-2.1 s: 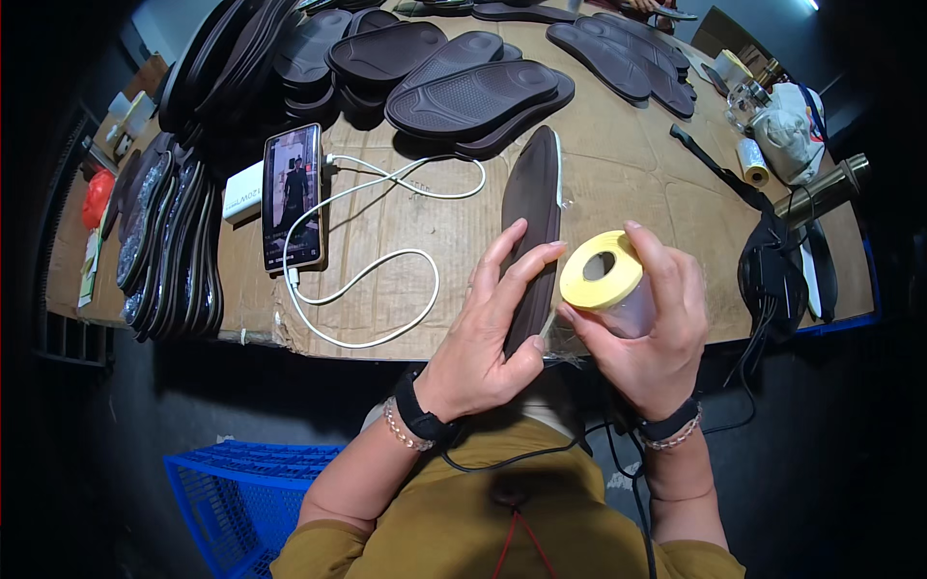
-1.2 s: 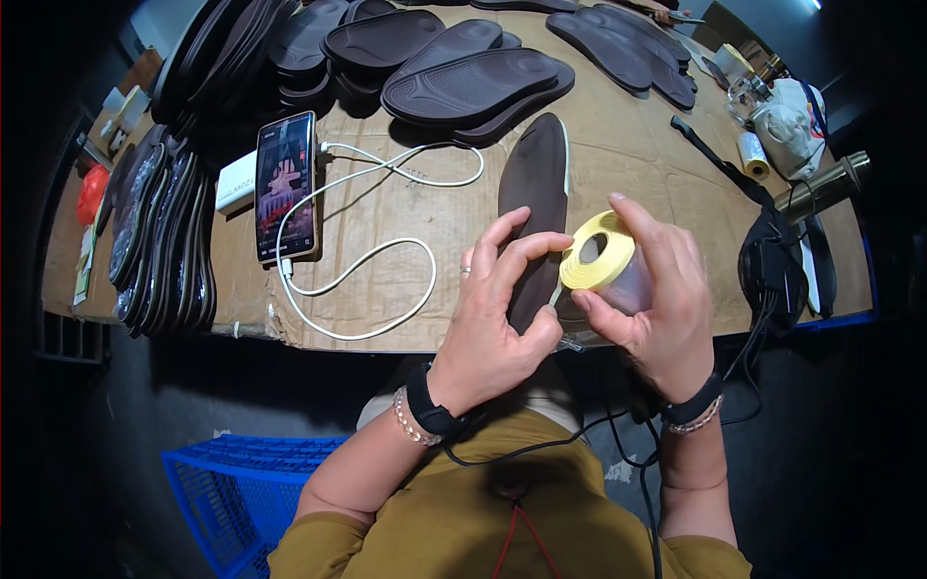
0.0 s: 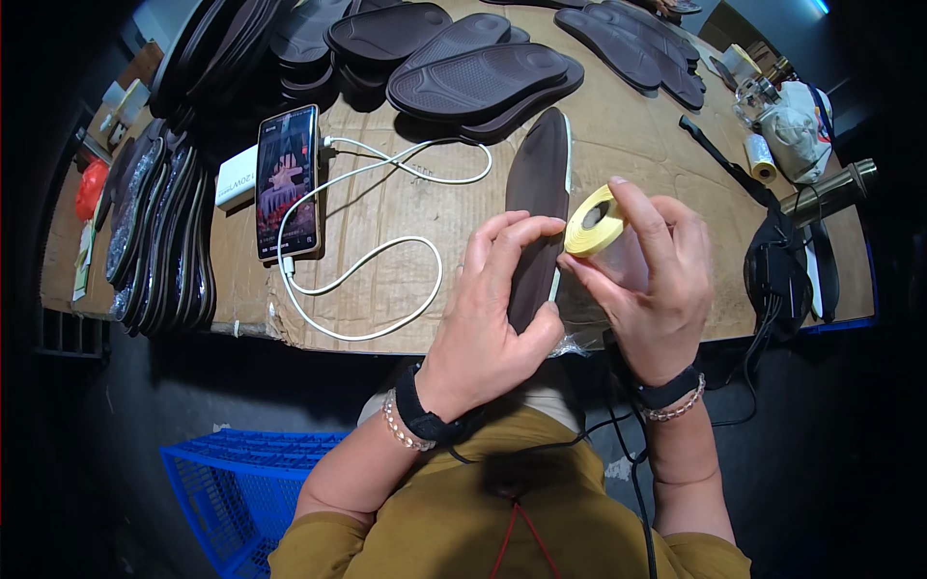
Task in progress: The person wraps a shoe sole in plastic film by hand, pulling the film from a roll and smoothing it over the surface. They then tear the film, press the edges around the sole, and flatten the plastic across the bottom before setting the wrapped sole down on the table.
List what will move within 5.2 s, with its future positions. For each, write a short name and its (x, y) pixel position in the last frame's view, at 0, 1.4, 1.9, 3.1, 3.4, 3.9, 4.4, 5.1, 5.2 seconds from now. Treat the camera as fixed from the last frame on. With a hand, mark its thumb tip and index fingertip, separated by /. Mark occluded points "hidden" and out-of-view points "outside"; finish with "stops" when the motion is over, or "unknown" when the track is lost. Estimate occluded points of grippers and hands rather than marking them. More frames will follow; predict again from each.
dark brown shoe sole with white edge: (540, 211) hidden hidden (536, 239) (536, 241) (535, 239) (536, 226) (534, 210) (534, 210)
plastic film roll with yellow tape edge: (610, 236) (611, 214) (608, 215) (620, 213) (626, 187) (609, 183) (603, 180) (611, 180) (615, 177)
right hand: (581, 262)/(616, 183) (587, 240)/(622, 161) (583, 240)/(619, 160) (589, 254)/(609, 152) (587, 218)/(626, 125) (576, 212)/(609, 123) (571, 206)/(604, 125) (583, 216)/(603, 124) (586, 215)/(606, 126)

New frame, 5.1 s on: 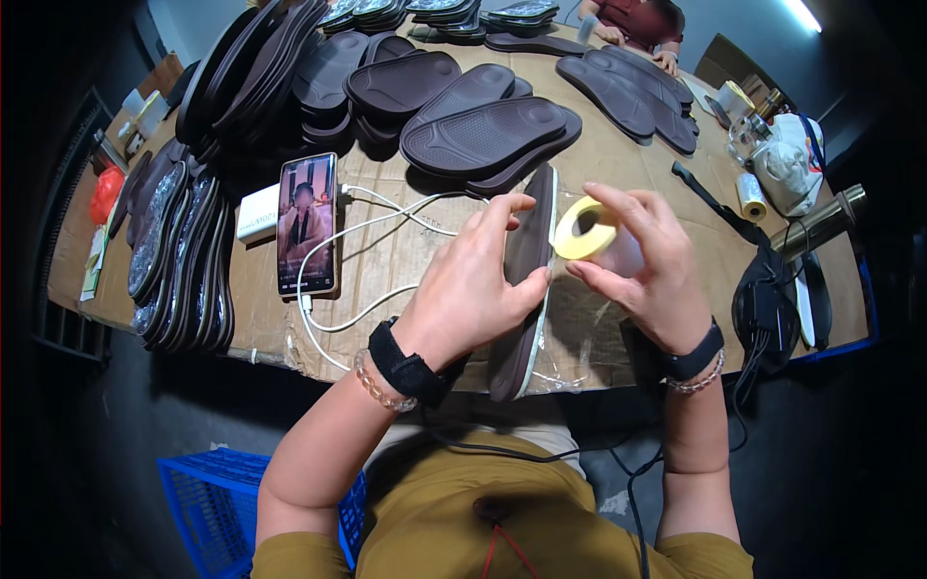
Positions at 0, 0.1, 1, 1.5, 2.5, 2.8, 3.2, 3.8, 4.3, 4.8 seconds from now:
plastic film roll with yellow tape edge: (598, 237) (602, 234) (592, 215) (592, 213) (601, 218) (599, 218) (600, 218) (594, 215) (597, 210) (603, 198)
right hand: (573, 269)/(592, 187) (576, 269)/(594, 188) (572, 235)/(590, 170) (572, 231)/(590, 170) (576, 239)/(601, 179) (574, 239)/(599, 179) (577, 238)/(602, 178) (571, 236)/(595, 175) (578, 230)/(590, 168) (580, 223)/(596, 162)

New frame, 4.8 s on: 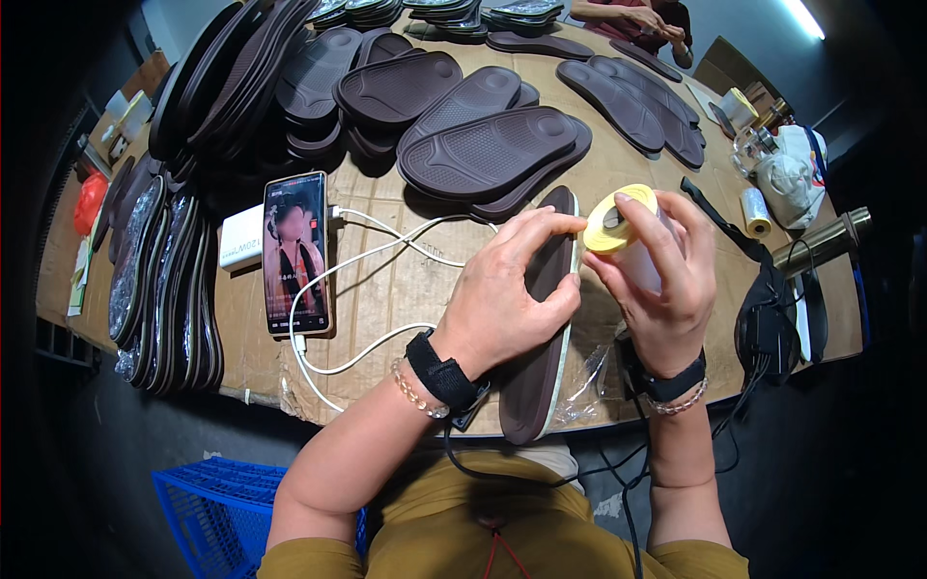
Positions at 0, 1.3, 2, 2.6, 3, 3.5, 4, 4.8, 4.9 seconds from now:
dark brown shoe sole with white edge: (549, 284) (548, 324) (543, 326) (544, 323) (539, 324) (546, 315) (533, 318) (526, 303) (525, 304)
plastic film roll with yellow tape edge: (626, 236) (617, 238) (614, 230) (608, 231) (614, 250) (704, 211) (716, 202) (709, 215) (709, 215)
left hand: (569, 279)/(580, 225) (569, 254)/(568, 226) (566, 247)/(559, 226) (569, 244)/(561, 226) (552, 247)/(553, 227) (550, 244)/(549, 221) (548, 247)/(549, 222) (541, 233)/(542, 197) (542, 234)/(543, 199)
right hand: (597, 259)/(623, 199) (593, 251)/(612, 193) (588, 246)/(617, 203) (588, 224)/(616, 198) (605, 201)/(622, 195) (703, 178)/(715, 180) (671, 219)/(666, 213) (561, 270)/(577, 271) (570, 270)/(576, 280)

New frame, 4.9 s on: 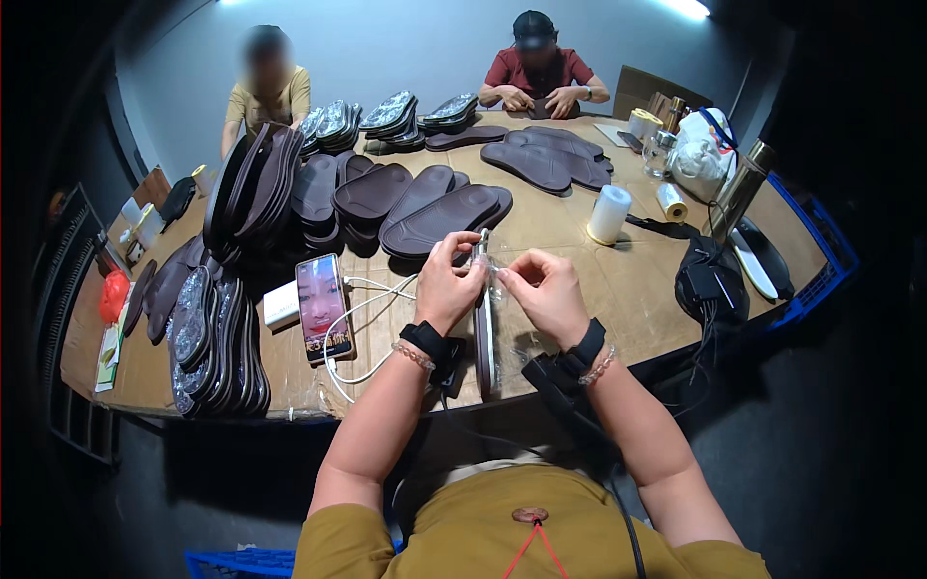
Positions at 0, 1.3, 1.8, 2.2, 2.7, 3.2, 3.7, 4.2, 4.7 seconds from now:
dark brown shoe sole with white edge: (484, 313) (483, 309) (482, 305) (473, 304) (459, 302) (477, 309) (494, 307) stops
left hand: (480, 260)/(476, 238) (477, 252)/(471, 233) (476, 249)/(471, 227) (463, 250)/(465, 225) (454, 246)/(453, 228) (473, 252)/(466, 233) (493, 266)/(482, 240) (487, 267)/(478, 244) (490, 275)/(478, 242)
right hand: (498, 271)/(506, 278) (532, 255)/(537, 256) outside outside outside (523, 229)/(508, 238) (506, 265)/(520, 269) (529, 258)/(511, 259) (487, 266)/(492, 268)

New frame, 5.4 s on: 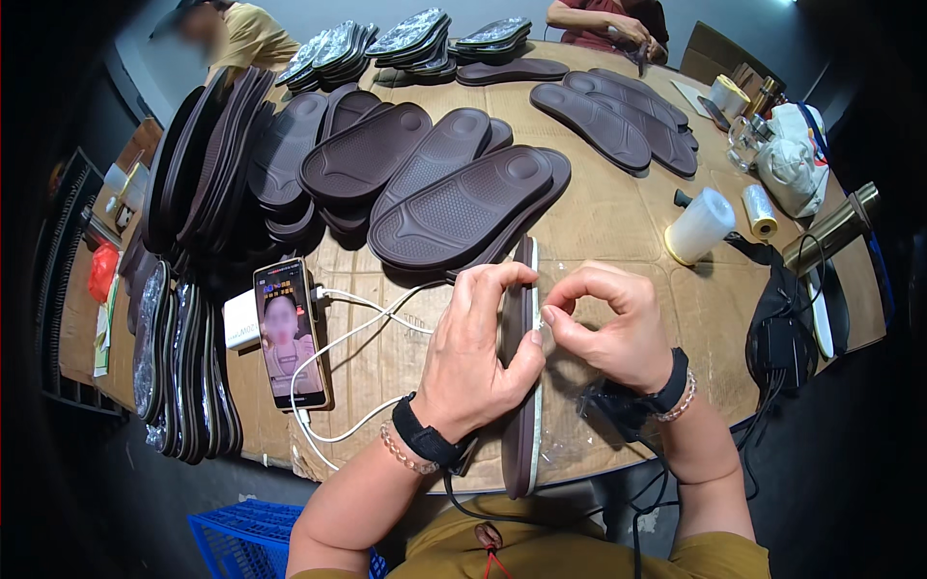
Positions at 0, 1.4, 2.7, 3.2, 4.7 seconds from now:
dark brown shoe sole with white edge: (527, 376) (537, 376) (530, 370) (523, 368) (496, 361)
left hand: (529, 335)/(524, 274) (533, 328)/(522, 272) (527, 314)/(522, 256) (522, 312)/(521, 265) (471, 275)/(485, 242)
right hand: (548, 312)/(553, 307) (542, 306)/(545, 300) (530, 305)/(548, 290) (528, 285)/(541, 284) (513, 314)/(501, 324)

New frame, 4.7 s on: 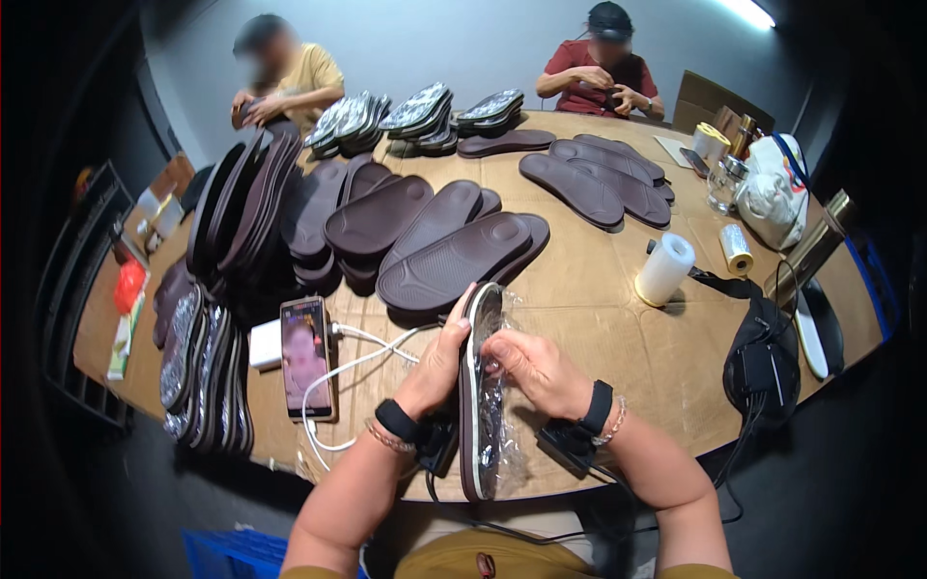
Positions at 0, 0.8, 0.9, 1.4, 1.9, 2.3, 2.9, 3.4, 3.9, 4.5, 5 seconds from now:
dark brown shoe sole with white edge: (479, 391) (482, 392) (489, 386) (501, 382) (488, 383) (488, 386) (497, 388) (491, 403) stops
left hand: (458, 318)/(474, 295) (472, 311)/(484, 312) (477, 309)/(482, 316) (507, 308)/(496, 310) (491, 308)/(479, 325) (485, 312)/(484, 328) (505, 315)/(491, 282) (485, 323)/(504, 287) (485, 342)/(505, 294) (486, 347)/(504, 295) (492, 353)/(502, 295)
right hand: (489, 348)/(484, 361) outside/(386, 573) outside outside outside outside outside (509, 329)/(500, 323) (500, 359)/(502, 360) (499, 358)/(507, 363) (501, 357)/(504, 356)

